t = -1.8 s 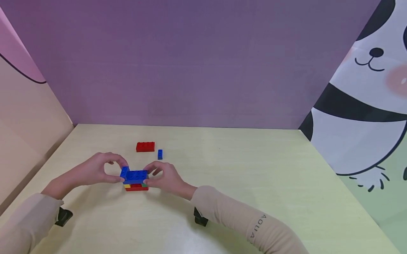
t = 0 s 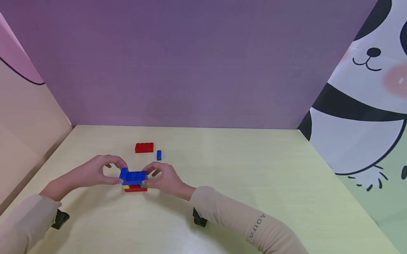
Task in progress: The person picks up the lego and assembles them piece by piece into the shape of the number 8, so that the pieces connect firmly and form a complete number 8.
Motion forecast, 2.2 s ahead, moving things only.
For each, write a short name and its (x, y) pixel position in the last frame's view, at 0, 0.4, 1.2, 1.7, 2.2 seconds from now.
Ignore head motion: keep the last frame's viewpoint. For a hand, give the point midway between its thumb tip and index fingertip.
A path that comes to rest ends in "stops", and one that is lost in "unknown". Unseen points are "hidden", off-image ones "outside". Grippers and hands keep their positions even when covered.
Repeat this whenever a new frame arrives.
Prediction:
right hand: (152, 174) (153, 174) (156, 170) (164, 155) (169, 150)

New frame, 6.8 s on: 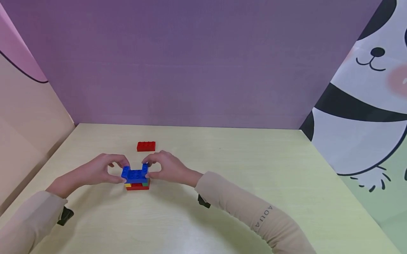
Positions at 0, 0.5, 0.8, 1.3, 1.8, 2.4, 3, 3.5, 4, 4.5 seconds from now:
left hand: (139, 173) (139, 173) (139, 174) (139, 174) (139, 174) (139, 173) (139, 174) (139, 173) (138, 171) (139, 158)

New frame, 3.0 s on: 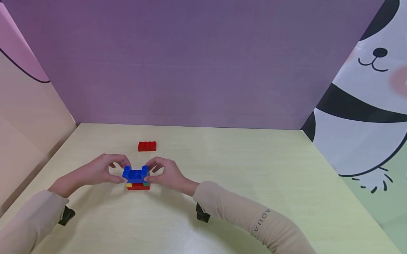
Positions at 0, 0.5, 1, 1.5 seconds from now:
left hand: (140, 174) (140, 173) (139, 171) (140, 158)

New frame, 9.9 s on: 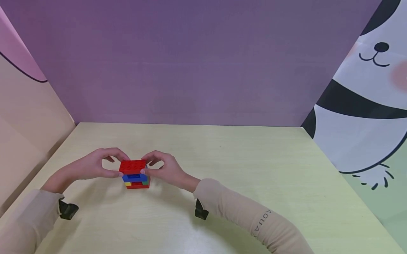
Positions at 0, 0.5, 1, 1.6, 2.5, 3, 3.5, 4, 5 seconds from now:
multicolored lego stack: (137, 181) (137, 182) (137, 182) (136, 182) (136, 182) (136, 181) (137, 179) (137, 176) (138, 170)
small blue lego brick: (125, 176) (125, 176) (125, 176) (125, 177) (126, 176) (126, 173) (127, 169) (128, 164) (130, 157)
small blue lego brick: (144, 176) (144, 176) (144, 176) (143, 177) (143, 176) (143, 172) (144, 168) (144, 163) (146, 156)
red lego brick: (133, 167) (133, 167) (132, 167) (132, 167) (132, 168) (133, 164) (135, 159) (136, 155) (138, 150)
left hand: (137, 167) (137, 167) (137, 167) (137, 167) (137, 168) (138, 164) (140, 160) (142, 157) (143, 156)
right hand: (153, 164) (153, 164) (153, 164) (152, 165) (153, 165) (153, 161) (154, 158) (155, 157) (157, 152)

